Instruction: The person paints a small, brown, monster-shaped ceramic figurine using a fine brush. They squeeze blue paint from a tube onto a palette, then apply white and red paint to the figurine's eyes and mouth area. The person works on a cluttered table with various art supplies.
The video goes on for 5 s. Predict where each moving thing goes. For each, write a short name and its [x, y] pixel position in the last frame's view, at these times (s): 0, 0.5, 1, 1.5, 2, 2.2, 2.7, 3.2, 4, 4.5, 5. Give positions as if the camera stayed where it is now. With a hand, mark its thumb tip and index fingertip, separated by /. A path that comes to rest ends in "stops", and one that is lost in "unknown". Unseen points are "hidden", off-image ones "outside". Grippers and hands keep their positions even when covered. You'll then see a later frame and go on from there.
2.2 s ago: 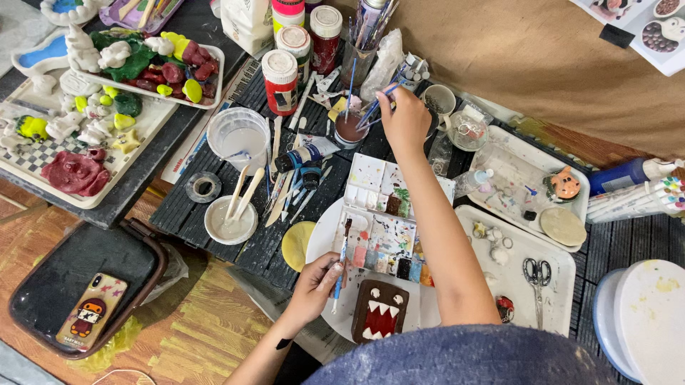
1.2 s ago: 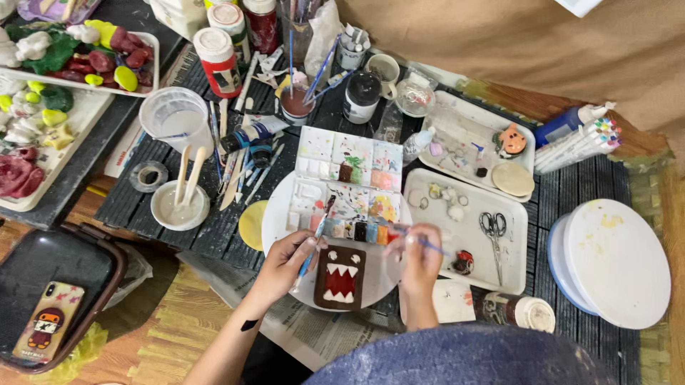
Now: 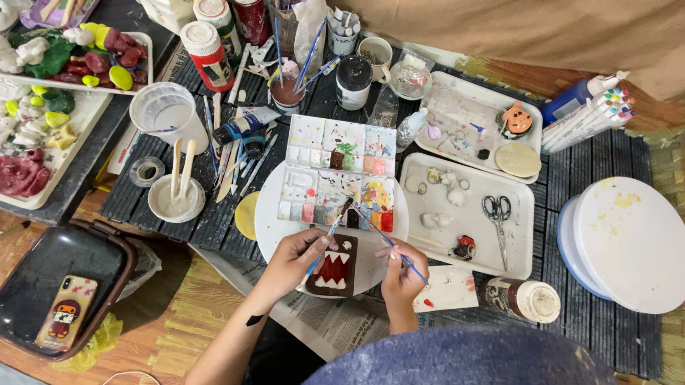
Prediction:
thin blue detail paintbrush: [394, 247] [402, 245] [399, 251] [400, 258] [394, 260] [400, 257] [394, 259] [414, 252] stops
light blue paintbrush with brown-stained tip: [326, 240] [324, 239] [327, 241] [329, 249] [332, 248] [330, 246] [327, 243] [298, 222] [305, 222] [310, 203] [317, 199]
left hand: [326, 242]/[332, 251] [323, 239]/[330, 251] [325, 241]/[333, 252] [334, 252]/[334, 246] [334, 259]/[331, 241] [329, 257]/[326, 241] [324, 253]/[320, 237] [303, 232]/[295, 220] [308, 233]/[301, 221] [314, 212]/[304, 201] [324, 206]/[316, 191]
right hand: [395, 251]/[399, 248] [404, 255]/[411, 251] [398, 258]/[404, 255] [397, 260]/[404, 257] [394, 266]/[401, 263] [397, 261]/[404, 258] [395, 262]/[401, 261] [409, 251]/[412, 247] [400, 244]/[400, 240] stops

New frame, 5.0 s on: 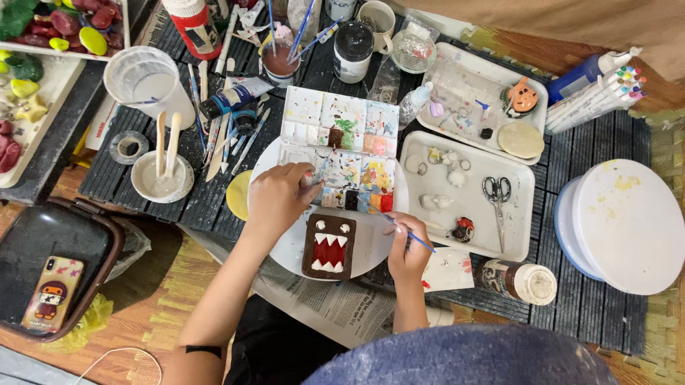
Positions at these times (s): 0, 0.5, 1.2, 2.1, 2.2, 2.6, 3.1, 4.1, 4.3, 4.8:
thin blue detail paintbrush: [407, 232] [395, 232] [391, 233] [400, 224] [409, 227] [406, 223] [406, 224] [407, 212] stops
newspaper: [326, 301] [320, 317] [283, 315] [298, 302] stops
left hand: [319, 187]/[311, 170] [290, 332]/[300, 316] [271, 371]/[285, 357] [303, 187]/[304, 174] [307, 200]/[309, 182] [315, 198]/[316, 190] [313, 198]/[315, 188] [314, 199]/[317, 188] [316, 198]/[316, 185] [310, 192]/[303, 163]
right hand: [401, 224]/[398, 220] [394, 231]/[391, 224] [391, 235]/[387, 228] [395, 219]/[391, 216] [400, 218]/[395, 215] [401, 215]/[395, 214] [400, 214]/[395, 213] [399, 205]/[394, 204] [403, 211]/[396, 210] [411, 214]/[409, 212]

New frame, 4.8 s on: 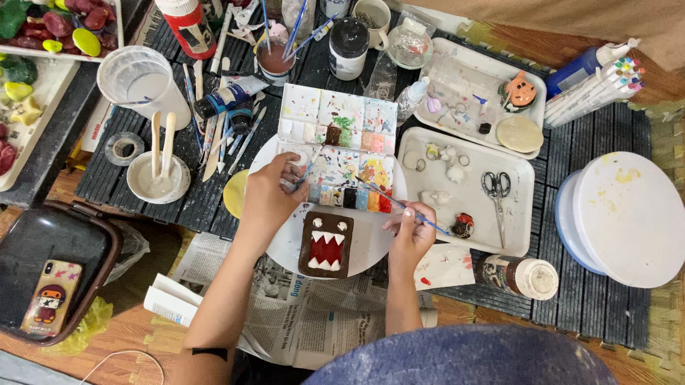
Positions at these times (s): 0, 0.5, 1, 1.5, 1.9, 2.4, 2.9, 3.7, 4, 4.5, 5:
thin blue detail paintbrush: [407, 209] [409, 222] [395, 233] [404, 239] [391, 241] [386, 237] [391, 235] [406, 251] [399, 232] [405, 237] [388, 231]
light blue paintbrush with brown-stained tip: [304, 179] [307, 194] [301, 198] [301, 200] [312, 213] [317, 224] [320, 224] [319, 226] [322, 224] [287, 188] [287, 183]
left hand: [306, 189]/[298, 159] [300, 200]/[307, 175] [292, 203]/[297, 183] [293, 203]/[299, 186] [302, 216]/[315, 199] [314, 225]/[326, 206] [315, 230]/[327, 208] [315, 242]/[322, 213] [314, 243]/[321, 216] [283, 199]/[284, 180] [284, 197]/[281, 177]
right hand: [409, 209]/[408, 207] [404, 220]/[409, 217] [391, 229]/[393, 226] [401, 237]/[402, 230] [390, 245]/[394, 239] [384, 237]/[387, 234] [389, 236]/[390, 234] [398, 244]/[401, 240] [397, 237]/[400, 233] [398, 232]/[399, 226] [383, 228]/[381, 223]

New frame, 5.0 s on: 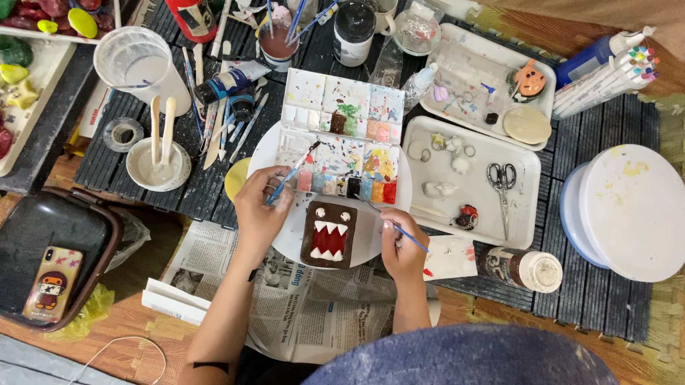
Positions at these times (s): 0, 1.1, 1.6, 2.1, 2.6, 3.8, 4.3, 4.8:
thin blue detail paintbrush: [394, 225] [402, 223] [404, 226] [408, 227] [408, 226] [401, 231] [426, 227] [443, 230]
right hand: [388, 221]/[387, 216] [395, 217]/[392, 212] [398, 221]/[399, 216] [403, 221]/[403, 219] [405, 219]/[404, 218] [399, 226]/[400, 223] [440, 225]/[429, 226] [456, 232]/[447, 227]

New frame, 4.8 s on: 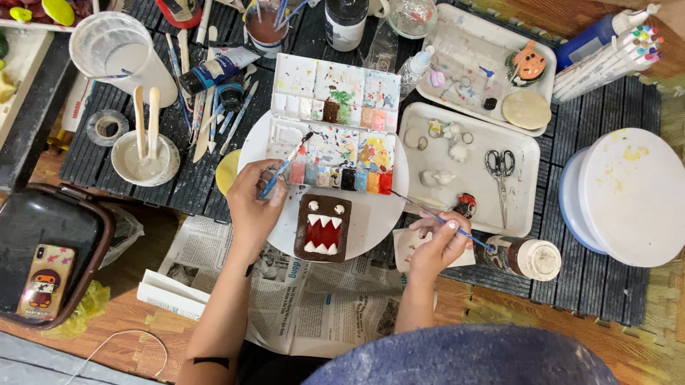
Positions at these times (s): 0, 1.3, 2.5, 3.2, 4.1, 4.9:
thin blue detail paintbrush: [441, 219] [441, 220] [439, 210] [441, 208] [442, 209] [394, 215]
right hand: [454, 221]/[444, 215] [435, 213]/[434, 210] [433, 203]/[429, 203] [446, 205]/[436, 205] [450, 208]/[439, 205] [383, 206]/[382, 203]

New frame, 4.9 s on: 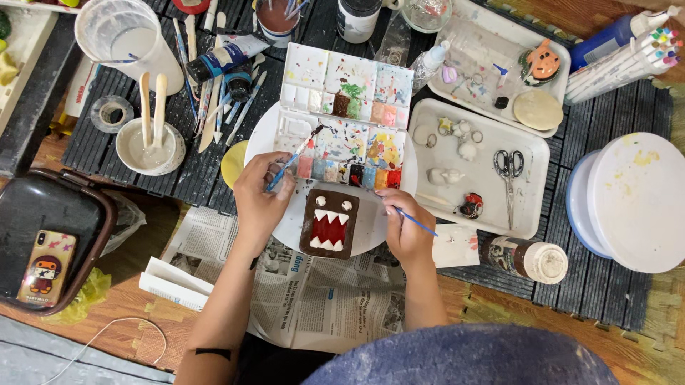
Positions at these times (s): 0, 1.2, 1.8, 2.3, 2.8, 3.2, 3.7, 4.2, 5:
thin blue detail paintbrush: [401, 212] [406, 197] [396, 191] [405, 183] [404, 183] [402, 184] [400, 183] [403, 182] [400, 174]
right hand: [391, 202]/[390, 199] [393, 190]/[390, 187] [388, 185]/[385, 181] [395, 178]/[394, 177] [393, 178]/[391, 175] [393, 179]/[389, 177] [393, 178]/[387, 175] [393, 178]/[387, 173] [388, 172]/[384, 172]

